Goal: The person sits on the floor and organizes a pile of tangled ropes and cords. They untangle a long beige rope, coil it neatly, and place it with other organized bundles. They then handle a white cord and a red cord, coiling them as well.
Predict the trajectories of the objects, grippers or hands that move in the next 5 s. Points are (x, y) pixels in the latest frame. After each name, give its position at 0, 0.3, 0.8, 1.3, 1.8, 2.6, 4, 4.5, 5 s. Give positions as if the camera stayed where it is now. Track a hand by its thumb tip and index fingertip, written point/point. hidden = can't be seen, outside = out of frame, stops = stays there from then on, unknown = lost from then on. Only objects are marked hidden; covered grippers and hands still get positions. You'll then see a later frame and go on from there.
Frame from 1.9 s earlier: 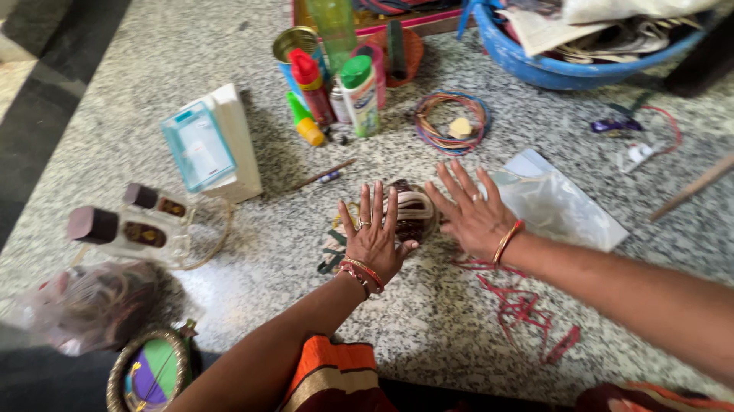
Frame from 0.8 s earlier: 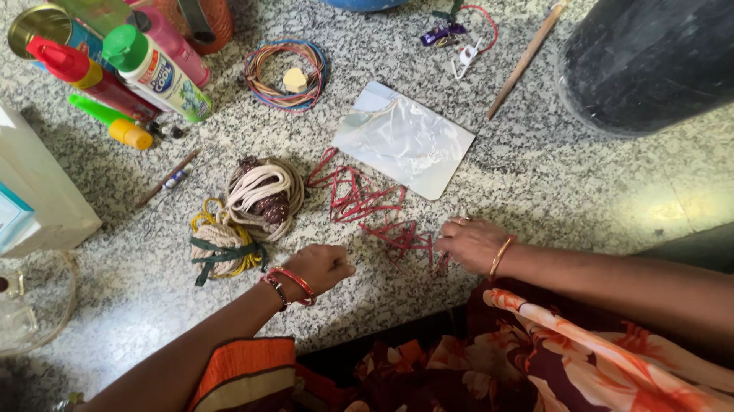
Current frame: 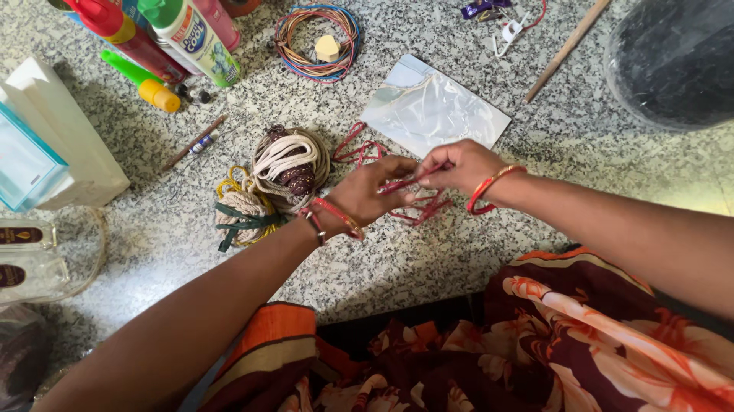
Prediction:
red cord: (401, 189) (401, 180) (388, 173) (393, 176) (415, 137) (394, 152) (357, 195) (384, 213) (377, 197)
left hand: (411, 199)/(411, 165) (375, 149)/(385, 152) (321, 115)/(330, 129) (328, 129)/(337, 143) (237, 100)/(236, 120) (147, 75)/(151, 93) (266, 129)/(269, 140) (413, 112)/(420, 85) (354, 95)/(361, 117)
right hand: (425, 185)/(421, 180) (437, 136)/(433, 138) (467, 106)/(456, 111) (468, 122)/(466, 125) (611, 36)/(614, 35) (635, 12)/(642, 22) (480, 90)/(460, 110) (440, 93)/(411, 88) (445, 102)/(414, 108)

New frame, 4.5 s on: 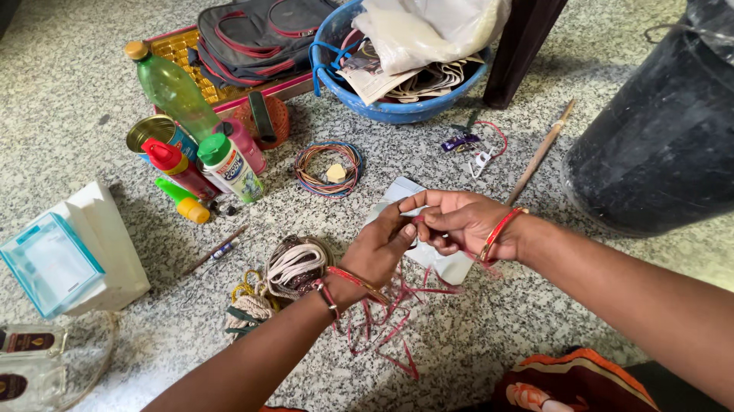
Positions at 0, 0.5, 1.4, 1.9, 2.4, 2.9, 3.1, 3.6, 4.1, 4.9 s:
red cord: (390, 309) (383, 297) (383, 312) (363, 300) (378, 289) (363, 300) (363, 291) (411, 256) (412, 229) (418, 240)
left hand: (408, 229)/(411, 209) (363, 217)/(368, 233) (402, 249)/(410, 250) (342, 222)/(334, 229) (391, 259)/(401, 270) (359, 231)/(351, 243) (361, 224)/(363, 243) (411, 278)/(413, 296) (401, 260)/(395, 285) (383, 261)/(385, 276)
right hand: (426, 217)/(405, 212) (432, 222)/(409, 226) (383, 160)/(374, 135) (368, 221)/(373, 236) (378, 173)/(366, 154) (398, 226)/(387, 251) (404, 206)/(371, 229) (405, 234)/(394, 222) (440, 179)/(384, 211) (431, 203)/(388, 242)

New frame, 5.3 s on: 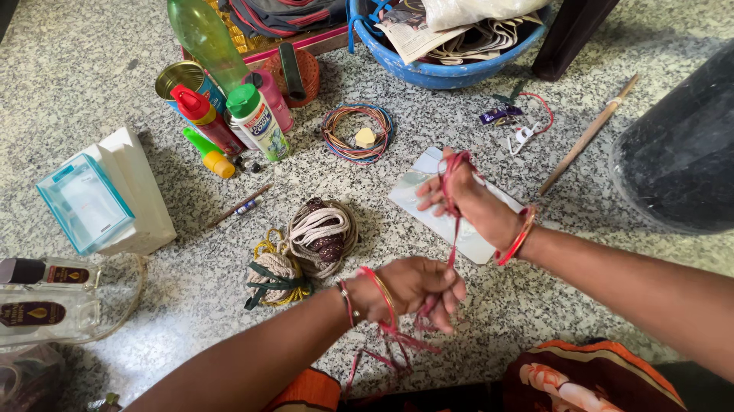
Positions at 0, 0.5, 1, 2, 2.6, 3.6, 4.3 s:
red cord: (454, 200) (459, 199) (443, 228) (446, 230) (446, 245) (447, 241) (455, 239)
left hand: (453, 272)/(459, 297) (413, 227)/(417, 245) (432, 248)/(430, 258) (405, 217)/(403, 237) (425, 227)/(417, 238) (402, 192)/(395, 206) (418, 217)/(409, 234)
right hand: (460, 168)/(429, 177) (494, 148)/(429, 200) (437, 197)/(436, 224) (468, 180)/(424, 254) (438, 220)/(445, 251) (464, 206)/(427, 247) (447, 209)/(449, 260)

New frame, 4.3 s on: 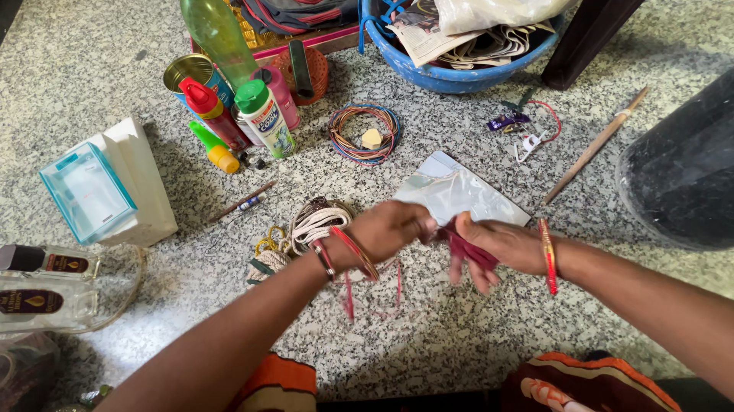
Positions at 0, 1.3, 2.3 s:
red cord: (468, 247) (458, 198) (456, 236)
left hand: (433, 224)/(422, 240) (455, 267)/(445, 281) (435, 266)/(437, 281)
right hand: (462, 217)/(459, 268) (453, 222)/(439, 188) (463, 221)/(439, 242)

